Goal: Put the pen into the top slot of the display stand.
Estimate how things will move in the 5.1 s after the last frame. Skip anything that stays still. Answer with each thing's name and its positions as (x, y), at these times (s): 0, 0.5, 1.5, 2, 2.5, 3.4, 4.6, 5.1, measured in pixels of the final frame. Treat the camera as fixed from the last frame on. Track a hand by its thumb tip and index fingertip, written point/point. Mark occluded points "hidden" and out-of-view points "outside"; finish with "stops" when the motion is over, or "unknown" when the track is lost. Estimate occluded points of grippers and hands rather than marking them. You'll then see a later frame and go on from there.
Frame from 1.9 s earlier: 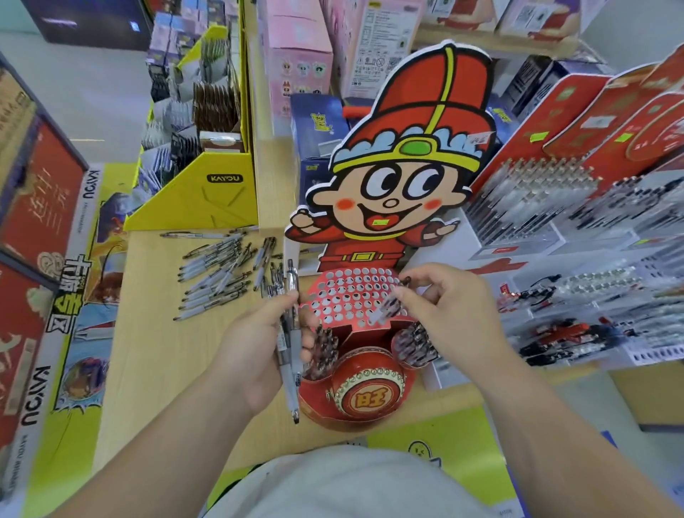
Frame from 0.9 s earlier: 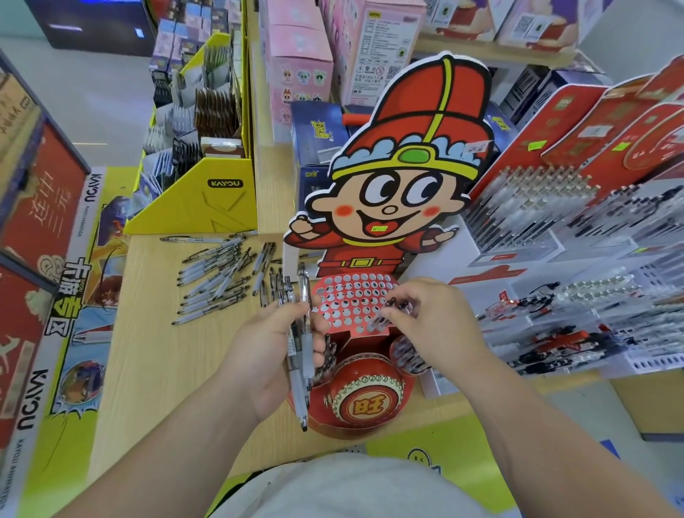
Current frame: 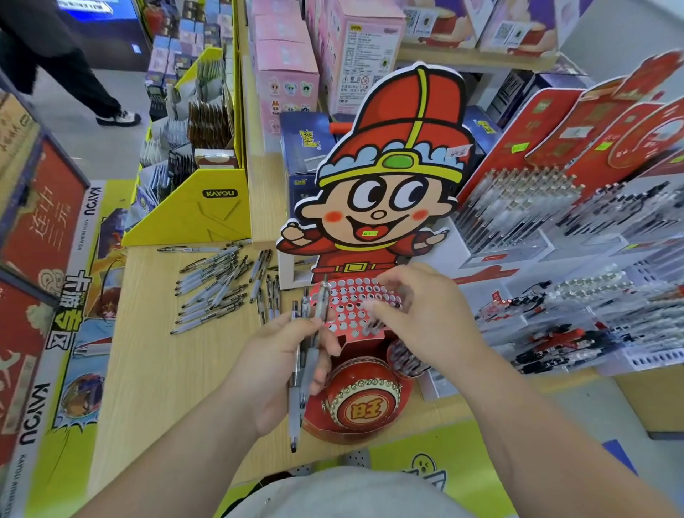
small bunch of gel pens: (303, 358) (307, 374) (272, 369) (274, 368) (279, 371) (320, 369) hidden hidden
gray and black gel pen: (316, 326) (346, 332) (365, 313) (360, 319) (363, 322) hidden hidden hidden
gray and black gel pen: hidden hidden hidden hidden hidden (356, 315) (426, 277) (398, 281)
gray and black gel pen: hidden hidden hidden hidden hidden hidden (328, 252) (336, 296)
left hand: (323, 320)/(337, 341) (349, 336)/(356, 340) (287, 313)/(301, 320) (289, 313)/(305, 319) (296, 315)/(309, 320) (365, 334)/(381, 337) (324, 256)/(342, 261) (331, 292)/(338, 288)
right hand: (365, 300)/(376, 283) (364, 312)/(355, 315) (368, 303)/(371, 290) (356, 316)/(358, 300) (363, 318)/(360, 304) (358, 300)/(374, 323) (455, 257)/(454, 257) (413, 260)/(411, 259)

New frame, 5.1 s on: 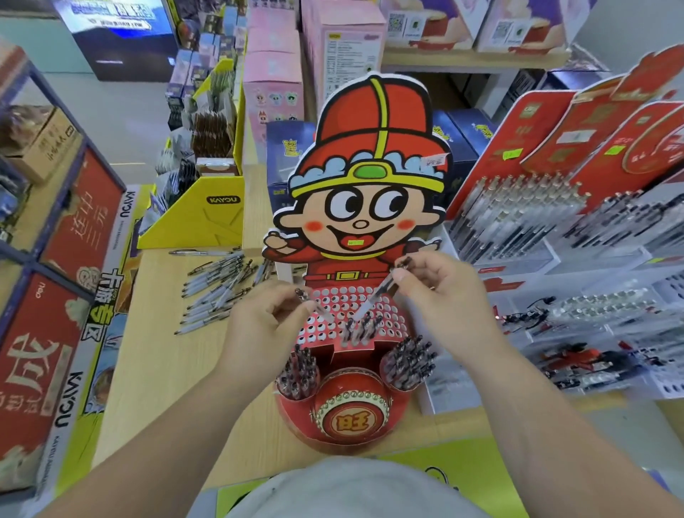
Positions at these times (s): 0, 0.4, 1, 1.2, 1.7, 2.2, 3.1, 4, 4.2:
gray and black gel pen: (378, 293) (358, 302) (350, 315) (347, 316) (349, 318) (348, 319) (347, 324) hidden hidden
gray and black gel pen: (315, 307) (316, 314) (322, 318) (326, 317) (332, 317) (334, 318) (335, 323) hidden hidden
left hand: (312, 302)/(317, 299) (313, 310)/(312, 304) (323, 313)/(318, 311) (329, 309)/(318, 316) (335, 315)/(324, 318) (338, 321)/(331, 317) (336, 321)/(338, 310) (301, 314)/(298, 300) (213, 321)/(213, 306)
right hand: (396, 271)/(393, 271) (366, 288)/(365, 287) (350, 304)/(350, 294) (345, 308)/(346, 298) (345, 314)/(346, 305) (347, 314)/(344, 306) (352, 307)/(338, 309) (352, 285)/(347, 283) (292, 265)/(285, 263)

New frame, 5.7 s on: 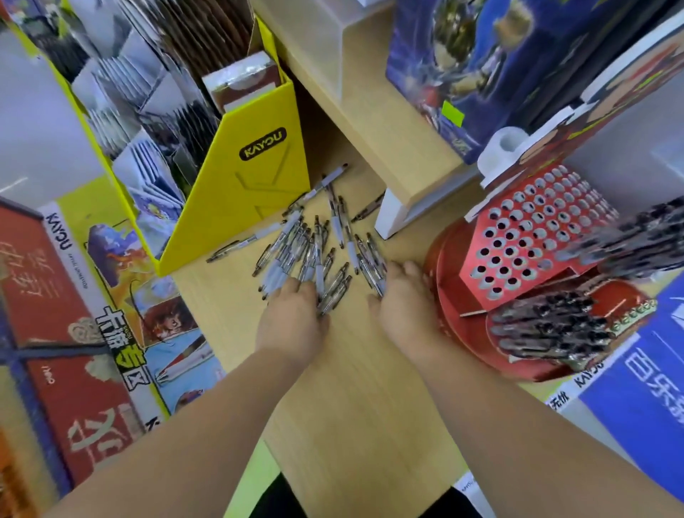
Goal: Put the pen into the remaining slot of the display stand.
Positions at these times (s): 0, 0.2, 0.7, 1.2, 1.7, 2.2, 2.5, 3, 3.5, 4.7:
large bunch of gel pens: (329, 288) (331, 290) (336, 331) (339, 342) (322, 361) (300, 383) (274, 342) (298, 311) (339, 338) (249, 344)
handful of gel pens: (370, 265) (369, 277) (377, 340) (386, 346) (373, 350) (395, 364) (394, 366) (383, 358) (349, 344) hidden
gray and black gel pen: hidden hidden (328, 301) (331, 317) (332, 321) (322, 345) (302, 329) (339, 332) hidden (358, 235)
left hand: (324, 313)/(312, 297) (325, 316)/(312, 307) (328, 363)/(313, 342) (328, 370)/(319, 366) (328, 380)/(310, 381) (300, 403)/(301, 410) (260, 371)/(258, 381) (287, 340)/(288, 347) (328, 323)/(364, 323) (267, 334)/(259, 341)
right hand: (370, 295)/(387, 270) (368, 308)/(380, 290) (385, 371)/(399, 365) (390, 368)/(406, 379) (381, 376)/(397, 380) (385, 374)/(392, 385) (383, 373)/(389, 386) (373, 367)/(377, 380) (330, 366)/(345, 377) (357, 254)/(361, 264)

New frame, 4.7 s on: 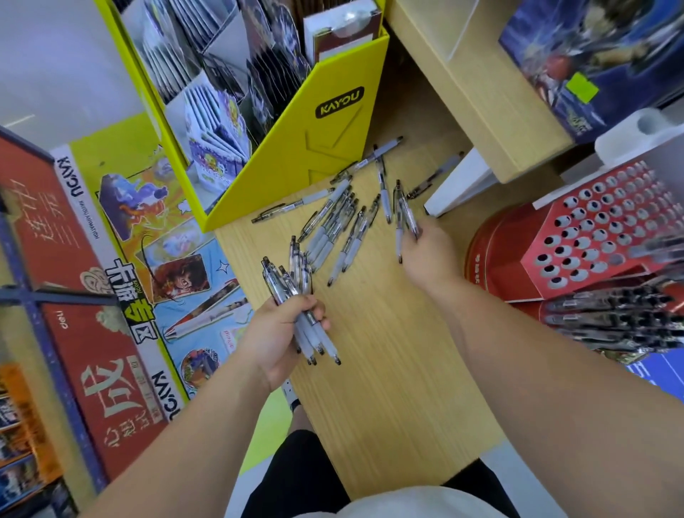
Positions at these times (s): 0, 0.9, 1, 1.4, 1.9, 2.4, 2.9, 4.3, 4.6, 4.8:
large bunch of gel pens: (299, 308) (362, 347) (382, 362) (421, 403) (492, 445) outside outside outside outside outside
gray and black gel pen: (408, 211) (399, 333) (414, 356) hidden hidden hidden hidden hidden hidden hidden
gray and black gel pen: (399, 226) (429, 363) (447, 388) (501, 445) (661, 446) outside outside outside outside outside
left hand: (316, 299)/(311, 305) (388, 335)/(379, 336) (416, 351)/(397, 340) (451, 394)/(442, 376) (539, 445)/(510, 407) outside outside outside/(677, 230) outside/(677, 228) outside/(675, 229)
right hand: (407, 230)/(409, 241) (408, 359)/(435, 380) (420, 379)/(452, 402) (476, 440)/(526, 467) (653, 428)/outside outside outside outside outside outside

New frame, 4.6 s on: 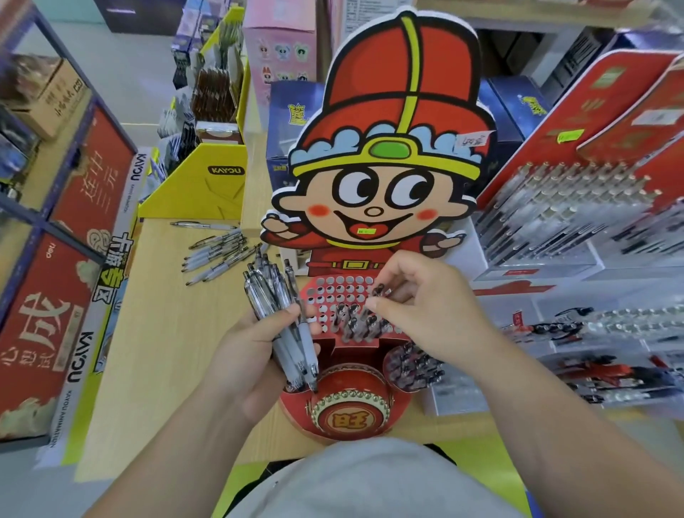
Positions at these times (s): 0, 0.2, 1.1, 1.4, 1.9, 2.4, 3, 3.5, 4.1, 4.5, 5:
large bunch of gel pens: (282, 323) (279, 324) (283, 331) (290, 336) (318, 342) (289, 323) (291, 328) (292, 333) (288, 346) (317, 343) (330, 329)
gray and black gel pen: hidden hidden hidden (311, 345) (341, 350) (437, 252) (385, 308) (376, 316) (373, 320) hidden hidden
gray and black gel pen: hidden hidden hidden hidden hidden hidden hidden hidden hidden (348, 328) (372, 329)
left hand: (299, 306)/(306, 297) (297, 307)/(304, 296) (302, 316)/(309, 302) (314, 324)/(323, 310) (354, 347)/(349, 322) (313, 309)/(318, 303) (312, 315)/(317, 311) (313, 318)/(319, 313) (314, 329)/(318, 327) (355, 342)/(351, 329) (356, 315)/(366, 307)
right hand: (366, 299)/(377, 289) (368, 297)/(376, 291) (364, 300)/(366, 308) (402, 263)/(383, 277) (353, 291)/(356, 296) (470, 218)/(471, 216) (396, 292)/(399, 286) (380, 304)/(382, 307) (387, 305)/(383, 284) (345, 311)/(358, 315) (380, 296)/(385, 298)

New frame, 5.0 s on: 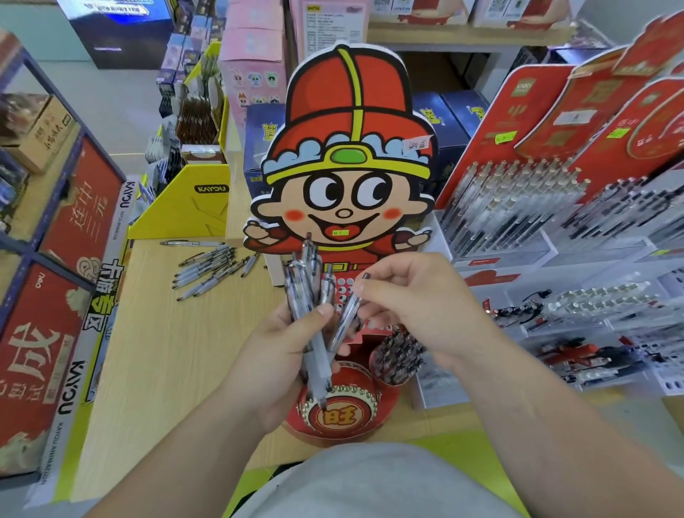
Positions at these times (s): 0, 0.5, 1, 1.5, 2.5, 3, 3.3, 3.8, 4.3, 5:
large bunch of gel pens: (310, 320) (281, 319) (284, 325) (281, 327) (303, 324) (304, 332) (288, 327) (253, 316) (244, 318) (246, 320)
gray and black gel pen: (347, 317) (406, 264) (384, 293) (370, 309) hidden hidden hidden hidden hidden hidden
gray and black gel pen: hidden hidden hidden hidden hidden (325, 312) (318, 304) (345, 253) (315, 294) (313, 307)
left hand: (333, 306)/(342, 299) (298, 298)/(305, 300) (298, 301)/(302, 304) (291, 313)/(298, 311) (318, 320)/(326, 319) (327, 331)/(335, 323) (309, 327)/(322, 319) (265, 301)/(280, 298) (256, 303)/(271, 305) (257, 302)/(269, 303)
right hand: (352, 287)/(357, 288) (441, 231)/(438, 230) (394, 281)/(392, 269) (379, 305)/(373, 296) (351, 264)/(353, 262) (328, 294)/(330, 297) (331, 286)/(324, 284) (374, 231)/(365, 224) (321, 269)/(323, 266) (309, 294)/(314, 288)

